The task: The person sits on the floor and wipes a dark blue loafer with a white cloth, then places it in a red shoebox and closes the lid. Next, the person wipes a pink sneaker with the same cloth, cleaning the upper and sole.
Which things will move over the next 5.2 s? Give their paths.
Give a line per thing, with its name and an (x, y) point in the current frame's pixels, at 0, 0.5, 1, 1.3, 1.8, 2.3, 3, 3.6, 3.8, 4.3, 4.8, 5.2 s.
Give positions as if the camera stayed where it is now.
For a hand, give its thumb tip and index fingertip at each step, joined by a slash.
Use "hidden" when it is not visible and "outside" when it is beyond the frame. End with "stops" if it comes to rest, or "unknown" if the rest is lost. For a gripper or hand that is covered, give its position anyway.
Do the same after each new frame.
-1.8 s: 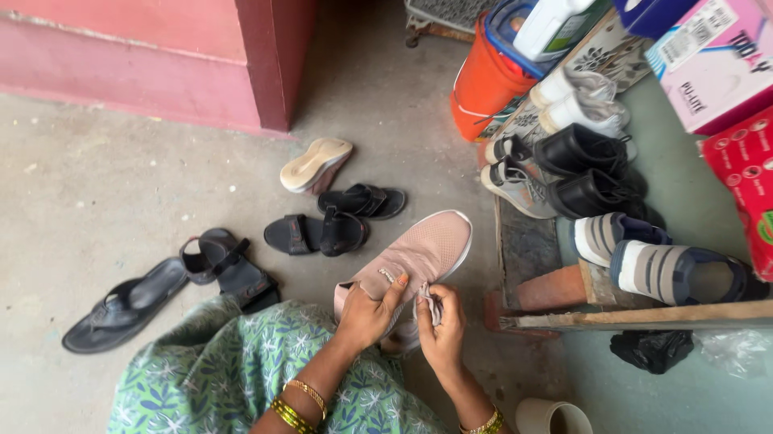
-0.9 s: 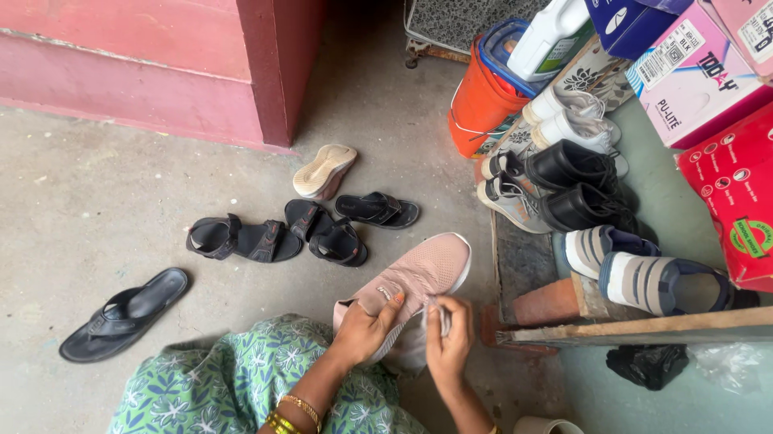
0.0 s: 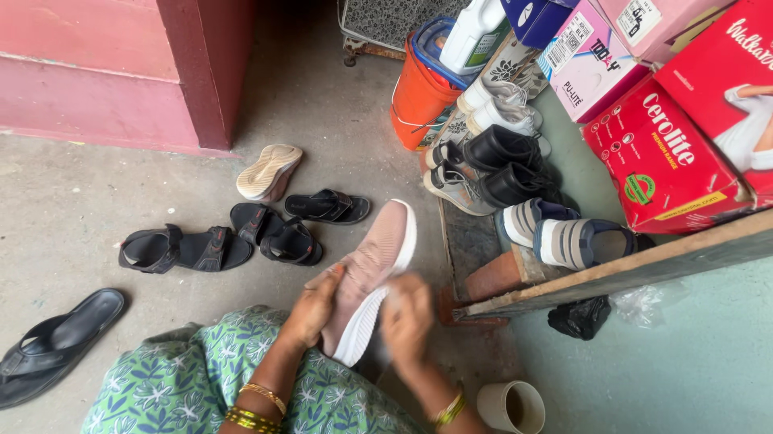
pink sneaker with white sole: (366, 277) (376, 277) (380, 279) (371, 279) (360, 273) (358, 269) (363, 273) (375, 268) (374, 267) (355, 288) (335, 293) (337, 292)
white cloth: (382, 325) (377, 322) (446, 258) (381, 306) (410, 283) (394, 257) (407, 287) (432, 278) (437, 282) (410, 258) (357, 267) (375, 257)
left hand: (336, 269)/(351, 269) (351, 278)/(359, 277) (365, 291)/(371, 287) (338, 272)/(344, 269) (322, 260)/(343, 266) (322, 258)/(344, 261) (328, 262)/(350, 264) (368, 296)/(368, 290) (378, 313)/(365, 313) (367, 333)/(365, 336) (362, 332)/(362, 331) (364, 330)/(363, 326)
right hand: (394, 297)/(390, 282) (381, 328)/(383, 310) (442, 263)/(447, 245) (384, 315)/(380, 303) (381, 295)/(382, 267) (400, 273)/(389, 257) (385, 304)/(373, 297) (440, 252)/(441, 237) (454, 249)/(457, 235) (426, 263)/(413, 248) (381, 294)/(351, 283) (384, 273)/(361, 261)

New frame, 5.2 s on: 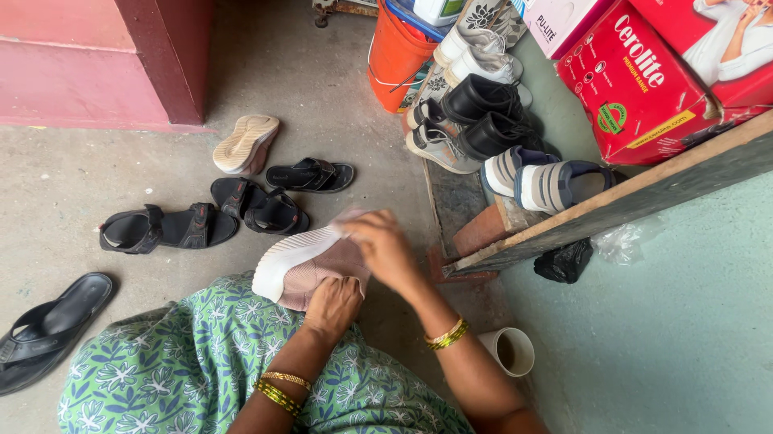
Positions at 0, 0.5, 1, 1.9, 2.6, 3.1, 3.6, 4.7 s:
pink sneaker with white sole: (320, 263) (325, 261) (310, 266) (351, 258) (363, 243) (354, 244) (341, 253) (350, 277)
white cloth: (350, 221) (379, 282) (318, 235) (395, 264) (400, 259) (380, 276) (365, 223) (361, 249)
left hand: (350, 298)/(349, 294) (347, 299)/(346, 295) (353, 300)/(359, 285) (380, 306)/(381, 273) (382, 294)/(368, 257) (322, 222)/(344, 222) (316, 235)/(334, 241) (346, 244)/(338, 257)
right hand: (361, 237)/(336, 225) (386, 225)/(368, 212) (331, 269)/(311, 246) (385, 254)/(390, 249) (388, 255)/(392, 249) (363, 274)/(375, 263) (363, 241)/(358, 220) (363, 304)/(363, 246)

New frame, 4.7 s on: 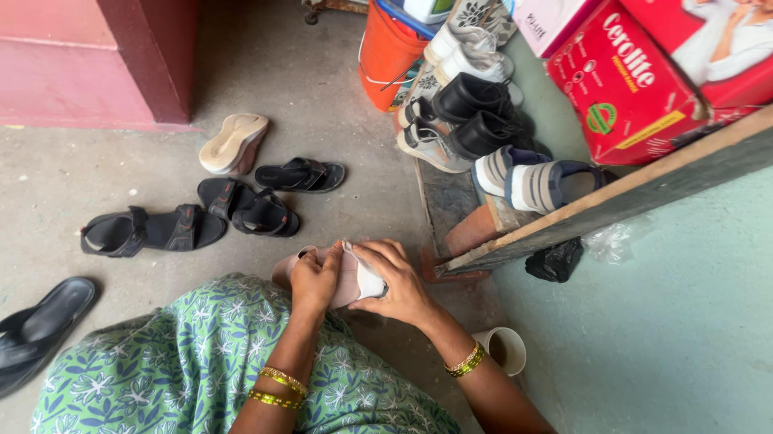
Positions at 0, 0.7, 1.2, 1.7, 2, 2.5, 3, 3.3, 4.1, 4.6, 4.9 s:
pink sneaker with white sole: (342, 277) (324, 272) (327, 261) (321, 257) (312, 251) (308, 249) (304, 249) (304, 247) (315, 243) (320, 247) (322, 245)
white cloth: (353, 250) (367, 266) (355, 242) (332, 226) (328, 219) (361, 265) (352, 248) (352, 247) (352, 246) (374, 260) (367, 247)
left hand: (338, 244)/(330, 257) (362, 271)/(351, 284) (316, 243)/(331, 261) (303, 238)/(323, 238) (280, 246)/(301, 233) (263, 250)/(284, 238) (286, 252)/(297, 238) (280, 251)/(295, 238) (283, 245)/(306, 234) (291, 242)/(318, 230) (290, 242)/(313, 230)
right hand: (355, 306)/(355, 246) (352, 307)/(364, 258) (353, 284)/(350, 263) (341, 249)/(331, 224) (334, 256)/(322, 236) (358, 263)/(360, 253) (349, 249)/(351, 238) (355, 247)/(355, 237) (341, 261)/(342, 255) (389, 239)/(391, 236) (361, 256)/(361, 247)

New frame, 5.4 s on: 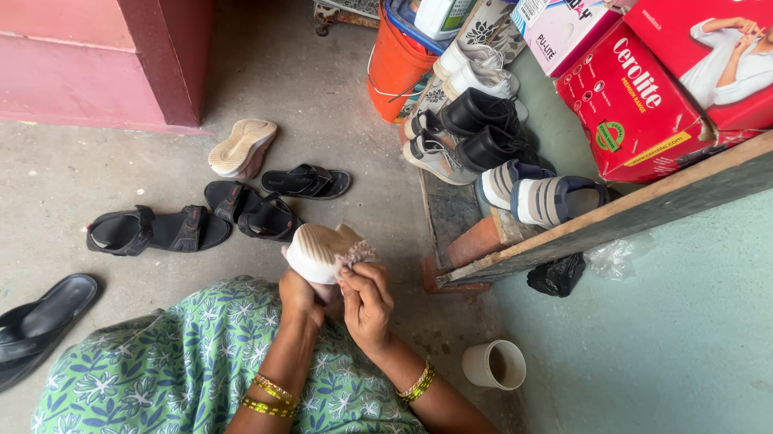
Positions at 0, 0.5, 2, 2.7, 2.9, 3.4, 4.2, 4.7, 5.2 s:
pink sneaker with white sole: (322, 254) (308, 252) (342, 245) (351, 245) (360, 253) (343, 245) (365, 268) stops
white cloth: (356, 256) (334, 254) (371, 271) (376, 286) (384, 244) (376, 283) (382, 224) (385, 204) (387, 229)
left hand: (297, 258)/(313, 250) (278, 249)/(297, 247) (349, 266)/(346, 278) (352, 268)/(348, 291) (358, 274)/(349, 297) (352, 270)/(344, 295) (367, 284)/(351, 307) (372, 291)/(352, 310) (381, 297)/(358, 315)
right hand: (344, 277)/(345, 271) (338, 284)/(329, 271) (368, 292)/(365, 281) (373, 294)/(370, 289) (380, 247)/(378, 237) (372, 286)/(371, 281) (386, 235)/(384, 220) (389, 209)/(387, 195) (394, 239)/(392, 221)

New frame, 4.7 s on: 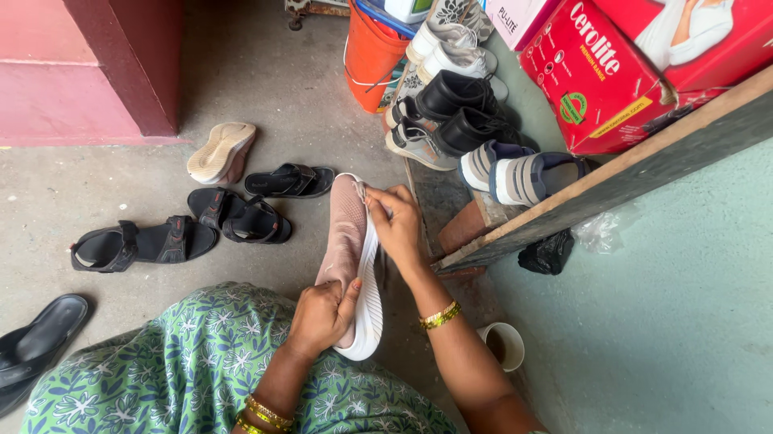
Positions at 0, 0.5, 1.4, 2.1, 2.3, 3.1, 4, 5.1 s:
pink sneaker with white sole: (350, 262) (351, 260) (302, 244) (291, 258) (304, 267) (320, 281) (314, 265) (293, 275)
white cloth: (365, 195) (369, 221) (351, 280) (336, 276) (333, 270) (353, 272) (358, 319) (372, 347)
left hand: (358, 284)/(340, 305) (367, 290)/(347, 310) (306, 255)/(312, 286) (267, 252)/(289, 264) (268, 255)/(290, 253) (274, 251)/(307, 254) (329, 258)/(331, 243) (280, 252)/(293, 256)
right hand: (369, 200)/(367, 187) (377, 230)/(373, 212) (353, 301)/(345, 279) (339, 298)/(331, 278) (335, 289)/(325, 273) (347, 292)/(356, 272) (327, 247)/(323, 222) (291, 293)/(292, 237)

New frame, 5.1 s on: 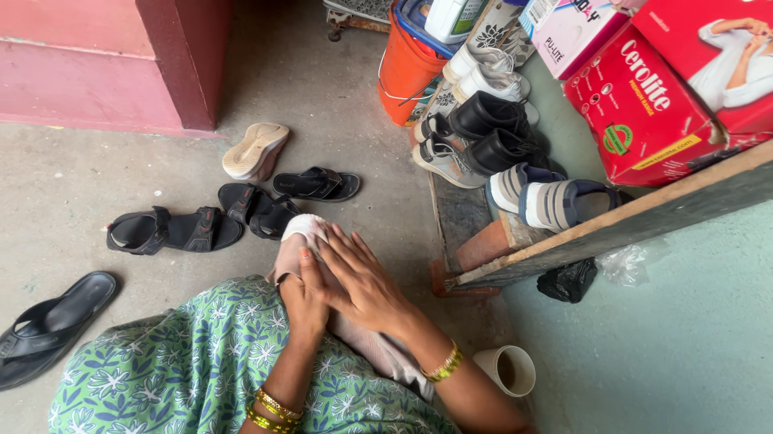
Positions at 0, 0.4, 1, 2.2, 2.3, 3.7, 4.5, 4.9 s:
pink sneaker with white sole: (314, 275) (332, 278) (366, 281) (339, 247) (334, 245) (347, 259) (348, 243) (344, 233)
white cloth: (389, 352) (375, 272) (454, 331) (345, 258) (353, 293) (387, 255) (405, 242) (354, 286)
left hand: (305, 251)/(315, 257) (288, 247)/(312, 282) (359, 267)/(352, 297) (300, 246)/(316, 238) (297, 245)/(313, 236) (357, 279)/(364, 264) (335, 259)/(343, 252) (312, 257)/(340, 246)
right hand: (316, 292)/(320, 239) (362, 328)/(374, 274) (400, 279)/(397, 248) (357, 287)/(344, 268) (366, 272)/(357, 254) (358, 288)/(377, 243) (417, 218)/(421, 196) (364, 252)/(351, 233)

